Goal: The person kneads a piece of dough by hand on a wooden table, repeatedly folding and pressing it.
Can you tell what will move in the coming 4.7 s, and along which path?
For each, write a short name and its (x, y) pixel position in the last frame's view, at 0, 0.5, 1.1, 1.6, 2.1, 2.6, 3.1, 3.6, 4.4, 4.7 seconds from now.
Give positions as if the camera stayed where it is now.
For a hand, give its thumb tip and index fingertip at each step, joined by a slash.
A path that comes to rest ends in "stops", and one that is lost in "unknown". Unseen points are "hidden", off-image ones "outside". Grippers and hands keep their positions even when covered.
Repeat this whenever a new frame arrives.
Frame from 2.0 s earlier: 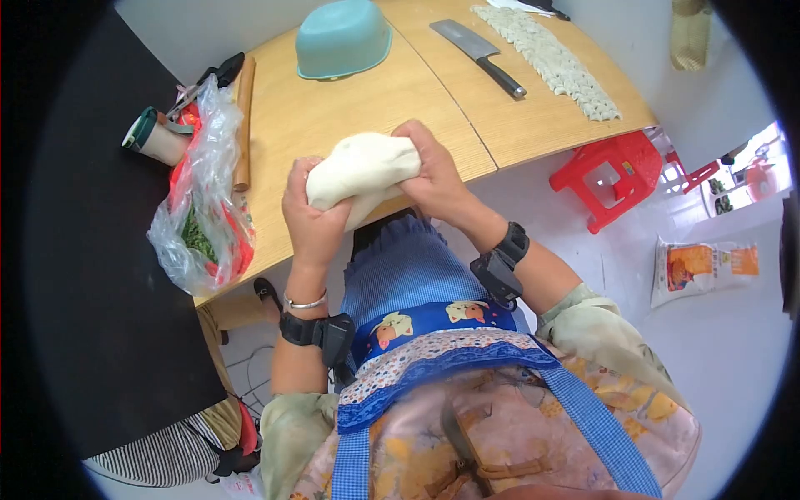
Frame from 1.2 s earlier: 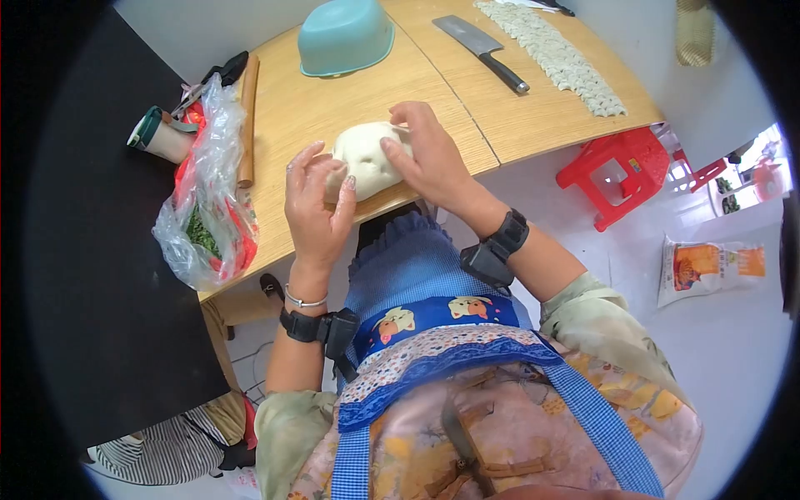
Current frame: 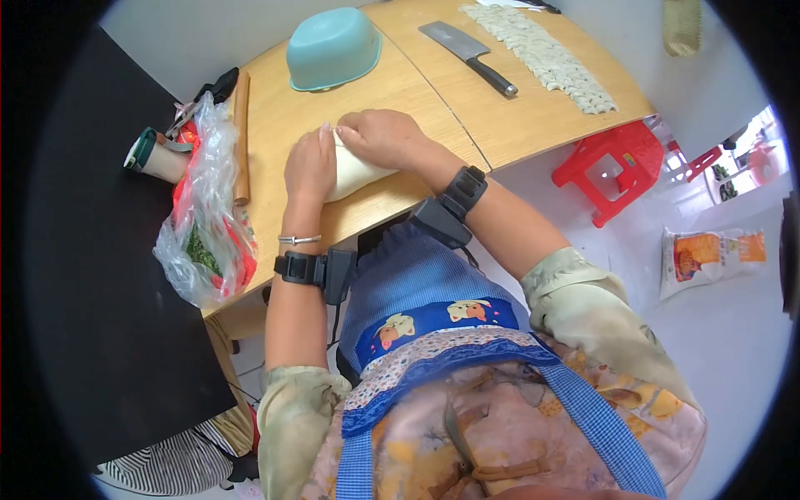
lump of white dough: (354, 162) (362, 188) (343, 146) (354, 165) (342, 175) (364, 156) (372, 191) (363, 170) (372, 188) (351, 203)
left hand: (326, 124)/(325, 142) (355, 192)/(339, 169) (327, 99)/(322, 113) (336, 142)/(332, 138) (316, 174)/(273, 123) (348, 115)/(328, 117) (343, 151)/(339, 135) (358, 83)/(343, 81) (333, 141)/(312, 116) (326, 199)/(304, 164)
right hand: (342, 133)/(344, 133) (367, 199)/(362, 166) (330, 104)/(343, 105) (346, 146)/(355, 133) (372, 215)/(380, 161) (329, 91)/(341, 77) (329, 143)/(338, 127) (335, 137)/(336, 112) (334, 136)/(339, 128) (337, 204)/(333, 178)

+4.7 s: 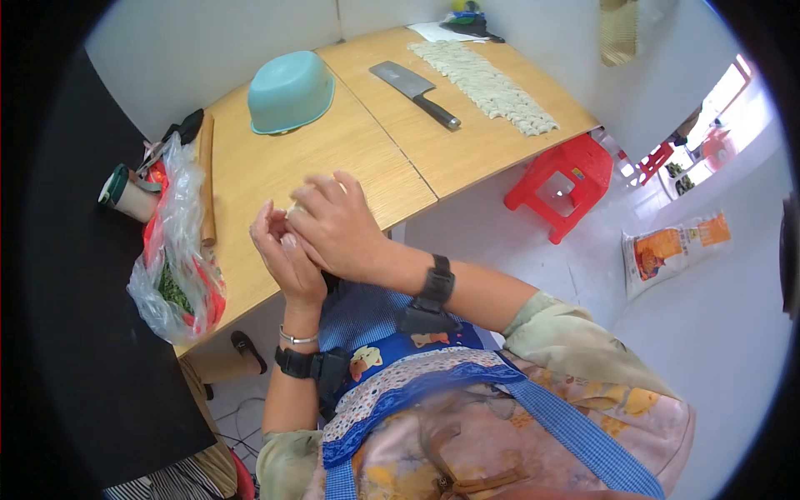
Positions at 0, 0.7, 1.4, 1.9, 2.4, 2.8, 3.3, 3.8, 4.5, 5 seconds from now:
lump of white dough: (310, 237) (311, 186) (313, 208) (323, 220) (303, 177) (302, 189) (306, 203) (320, 193) (314, 172) (315, 180)
left hand: (288, 234)/(267, 203) (278, 130)/(278, 138) (287, 184)/(293, 170) (329, 260)/(314, 233) (290, 158)/(281, 149) (288, 182)/(269, 184) (291, 226)/(259, 236) (291, 234)/(277, 212) (313, 174)/(304, 149) (314, 205)/(303, 171)
right hand: (298, 239)/(293, 215) (287, 165)/(287, 154) (301, 193)/(293, 180) (347, 255)/(323, 224) (296, 162)/(298, 144) (309, 182)/(307, 149) (349, 226)/(346, 207) (367, 212)/(355, 186) (318, 179)/(309, 143) (328, 197)/(320, 170)

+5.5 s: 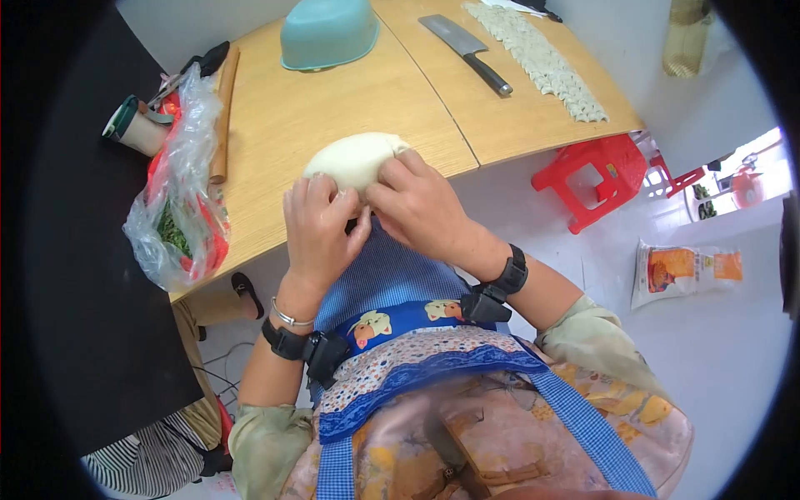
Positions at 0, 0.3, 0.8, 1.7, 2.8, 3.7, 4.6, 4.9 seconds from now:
lump of white dough: (356, 165) (353, 143) (352, 151) (357, 159) (356, 154) (342, 134) (329, 133) (331, 133)
left hand: (361, 213)/(347, 211) (354, 171)/(340, 174) (356, 179)/(343, 183) (341, 150)/(332, 170) (363, 174)/(334, 123) (341, 135)/(318, 104) (282, 99)/(277, 104) (313, 103)/(313, 108)
right hand: (379, 212)/(376, 196) (377, 170)/(379, 161) (364, 129)/(377, 139) (374, 142)/(380, 152) (378, 171)/(373, 129) (354, 129)/(354, 99) (366, 115)/(369, 105) (326, 99)/(332, 101)

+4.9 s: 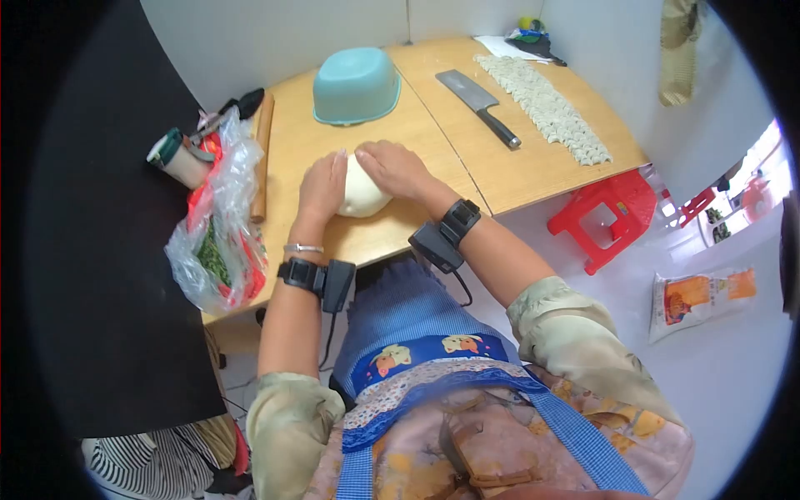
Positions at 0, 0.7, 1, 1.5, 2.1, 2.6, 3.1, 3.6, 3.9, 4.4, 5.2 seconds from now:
lump of white dough: (361, 185) (371, 215) (360, 177) (358, 178) (356, 155) (368, 192) (377, 203) (368, 183) (370, 194) (364, 198) (362, 171)
left hand: (345, 157)/(345, 161) (378, 245)/(355, 206) (356, 161)/(343, 156) (346, 159)/(336, 159) (341, 177)/(331, 157) (359, 174)/(352, 161) (371, 230)/(362, 188) (361, 184)/(350, 160) (350, 221)/(348, 188) (352, 226)/(340, 210) (356, 145)/(335, 155)
right hand: (358, 155)/(362, 156) (389, 241)/(381, 198) (360, 161)/(363, 148) (365, 162)/(371, 147) (388, 168)/(379, 154) (377, 188)/(372, 156) (398, 225)/(391, 186) (376, 181)/(375, 156) (399, 213)/(392, 180) (393, 217)/(394, 193) (365, 157)/(381, 148)

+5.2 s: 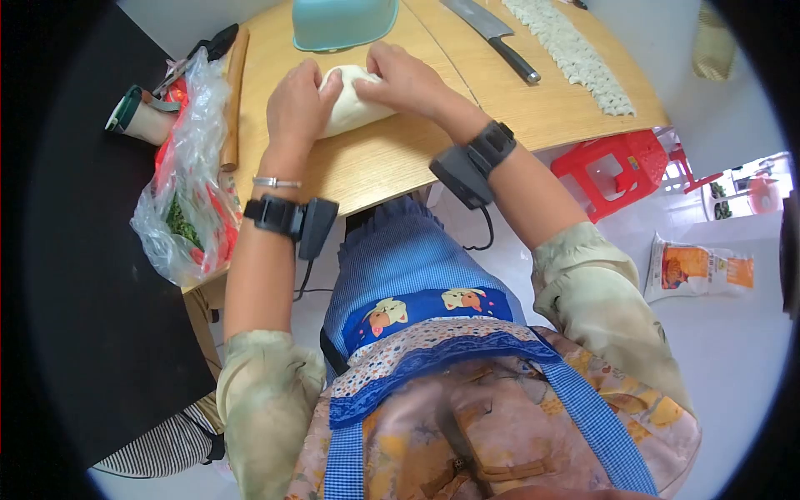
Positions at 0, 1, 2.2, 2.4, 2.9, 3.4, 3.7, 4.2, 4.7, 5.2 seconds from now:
lump of white dough: (350, 101) (397, 117) (375, 112) (389, 126) (382, 110) (376, 97) (372, 91) (380, 110) (391, 123) (374, 110)
left hand: (341, 71)/(316, 84) (317, 41)/(363, 35) (394, 31)/(382, 47) (387, 37)/(383, 39) (439, 127)/(419, 118) (419, 89)/(399, 74) (379, 43)/(364, 42) (379, 63)/(374, 62) (382, 124)/(365, 93) (362, 145)/(325, 112)
right hand: (352, 86)/(373, 75) (408, 64)/(425, 44) (347, 97)/(352, 82) (347, 94)/(350, 74) (387, 126)/(413, 83) (368, 95)/(381, 63) (350, 26)/(362, 31) (359, 50)/(373, 57) (400, 102)/(411, 70) (401, 137)/(417, 93)

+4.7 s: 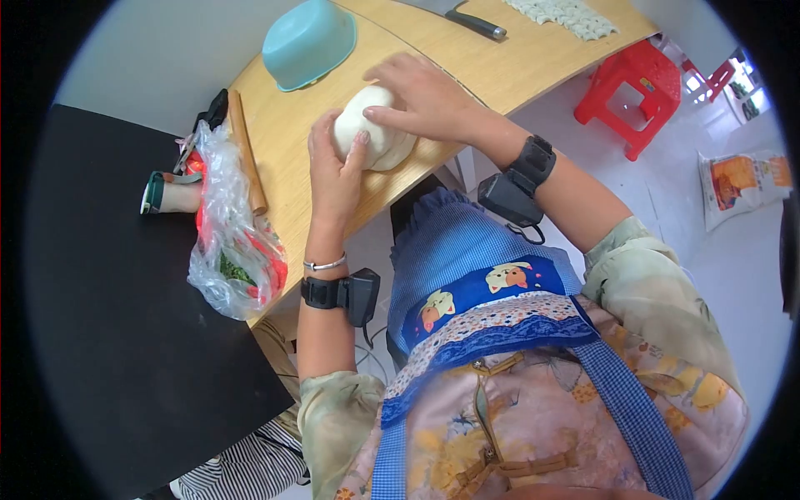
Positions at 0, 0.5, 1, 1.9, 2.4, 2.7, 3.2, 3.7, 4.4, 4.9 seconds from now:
lump of white dough: (374, 129) (346, 126) (331, 132) (353, 153) (314, 114) (344, 152) (325, 164) stops
left hand: (365, 132)/(343, 111) (351, 158)/(306, 143) (304, 122)/(281, 108) (363, 175)/(344, 164) (317, 141)/(291, 120) (341, 208)/(326, 166) (274, 209)/(282, 210) (272, 168)/(283, 191) (357, 181)/(344, 174) (358, 180)/(343, 177)
right hand: (370, 108)/(371, 76) (376, 139)/(371, 97) (352, 136)/(341, 94) (373, 155)/(369, 141) (348, 119)/(333, 102) (388, 159)/(371, 141) (355, 163)/(364, 156) (338, 85)/(367, 98) (356, 147)/(360, 160) (352, 162)/(357, 165)

